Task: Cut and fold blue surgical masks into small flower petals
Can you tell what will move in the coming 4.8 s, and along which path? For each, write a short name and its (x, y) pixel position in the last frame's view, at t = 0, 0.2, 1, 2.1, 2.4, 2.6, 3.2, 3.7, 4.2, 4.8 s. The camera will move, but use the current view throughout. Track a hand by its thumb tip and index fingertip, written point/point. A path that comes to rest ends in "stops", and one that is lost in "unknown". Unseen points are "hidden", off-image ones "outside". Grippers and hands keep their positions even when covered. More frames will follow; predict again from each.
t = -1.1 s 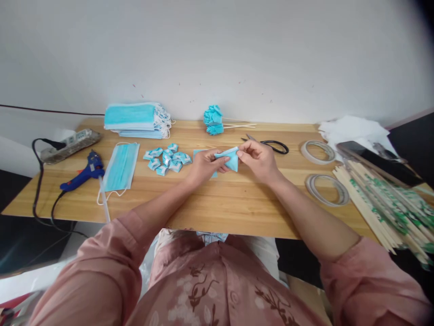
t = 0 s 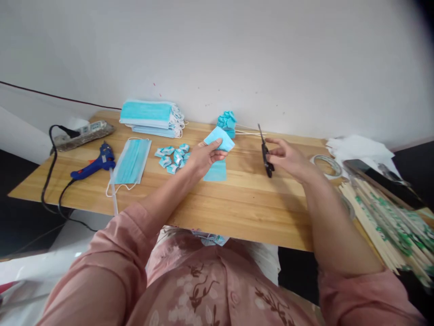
black-handled scissors: (266, 155) (265, 157) (253, 169) stops
right hand: (261, 156)/(262, 143) (260, 151)/(251, 150) (247, 160)/(234, 169) (248, 160)/(233, 168) (248, 160)/(233, 168) (248, 160)/(233, 168) (253, 157)/(235, 165) stops

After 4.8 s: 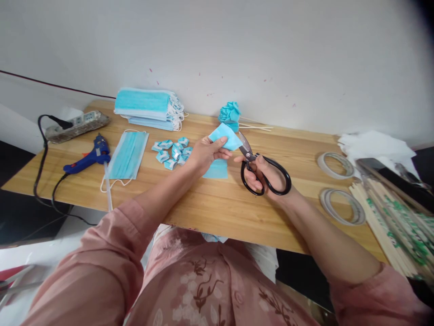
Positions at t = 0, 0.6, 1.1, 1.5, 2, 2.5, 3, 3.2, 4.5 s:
cut piece of blue mask: (226, 137) (225, 135) (225, 137) (224, 136) (227, 140) (227, 139) (232, 147) (231, 143) (231, 142)
left hand: (233, 135)/(228, 142) (231, 135)/(228, 141) (233, 134)/(227, 142) (232, 133)/(227, 141) (234, 137)/(229, 145) (234, 137)/(229, 145) (240, 143)/(235, 150) stops
right hand: (256, 155)/(237, 164) (254, 154)/(236, 164) (251, 154)/(237, 165) (260, 152)/(235, 164) (263, 152)/(246, 171) (264, 152)/(246, 169) (262, 152)/(245, 171) (264, 151)/(244, 167) (260, 152)/(241, 160)

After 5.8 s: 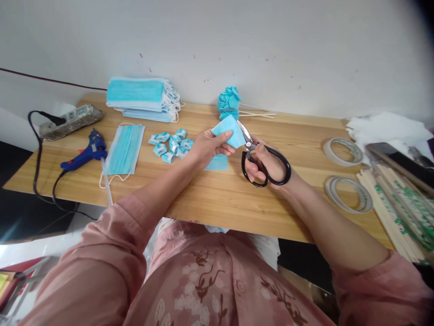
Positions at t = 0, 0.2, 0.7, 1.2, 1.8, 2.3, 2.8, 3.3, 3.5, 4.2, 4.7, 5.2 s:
right hand: (257, 142)/(234, 140) (258, 141)/(234, 140) (266, 139)/(240, 153) (266, 139)/(245, 158) (266, 139)/(238, 151) (262, 140)/(237, 144) (259, 141)/(234, 141) (258, 142)/(234, 141) (258, 142)/(234, 143) (268, 139)/(238, 150) (268, 137)/(243, 158) (265, 137)/(238, 148)

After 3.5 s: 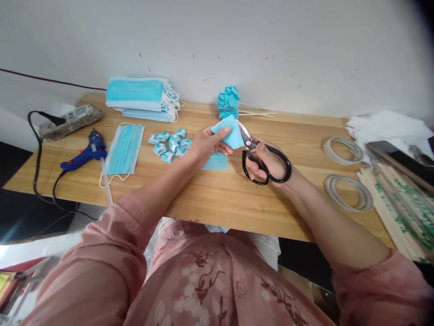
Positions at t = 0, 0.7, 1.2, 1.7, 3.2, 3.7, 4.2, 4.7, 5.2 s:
right hand: (258, 141)/(234, 142) (268, 138)/(238, 149) (268, 136)/(243, 157) (265, 136)/(238, 147) (261, 139)/(237, 144) (264, 136)/(240, 151) (268, 138)/(244, 159) (267, 136)/(241, 148) (265, 137)/(240, 146)

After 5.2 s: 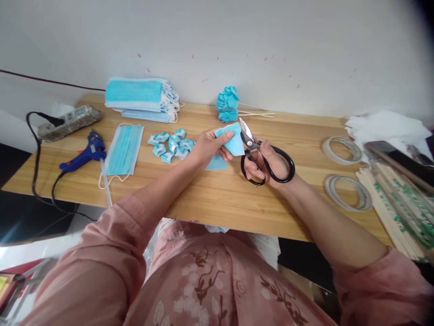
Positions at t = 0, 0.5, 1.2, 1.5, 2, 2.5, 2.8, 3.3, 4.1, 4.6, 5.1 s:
black-handled scissors: (258, 154) (259, 154) (258, 154) (258, 154) (258, 154) (256, 154) (256, 154) (278, 135) (273, 140) (262, 137) (266, 145)
cut piece of blue mask: (231, 139) (232, 139) (231, 138) (231, 138) (231, 138) (231, 138) (230, 137) (231, 139) (245, 146) (226, 139) (212, 113)
left hand: (241, 128)/(232, 139) (242, 128)/(232, 139) (241, 127)/(232, 139) (242, 128)/(232, 139) (242, 128)/(232, 139) (243, 127)/(232, 139) (241, 127)/(231, 139) (243, 129)/(231, 140) (246, 142)/(234, 145) (216, 136)/(217, 140) (196, 114)/(196, 119)
right hand: (264, 138)/(240, 146) (265, 137)/(237, 146) (265, 138)/(238, 145) (265, 139)/(237, 144) (264, 139)/(236, 142) (263, 140)/(239, 146) (262, 141)/(239, 149) (291, 123)/(258, 128) (248, 147)/(253, 132) (256, 144)/(258, 128) (263, 146)/(261, 138)

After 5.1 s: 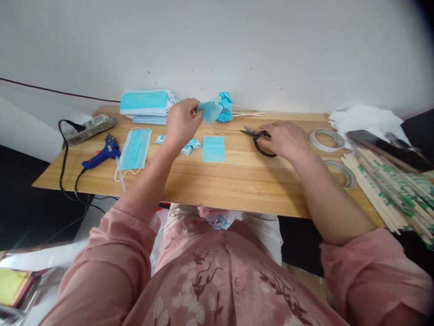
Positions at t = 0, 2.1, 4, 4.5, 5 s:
cut piece of blue mask: (210, 110) (246, 182) (246, 182) (243, 180) (235, 139)

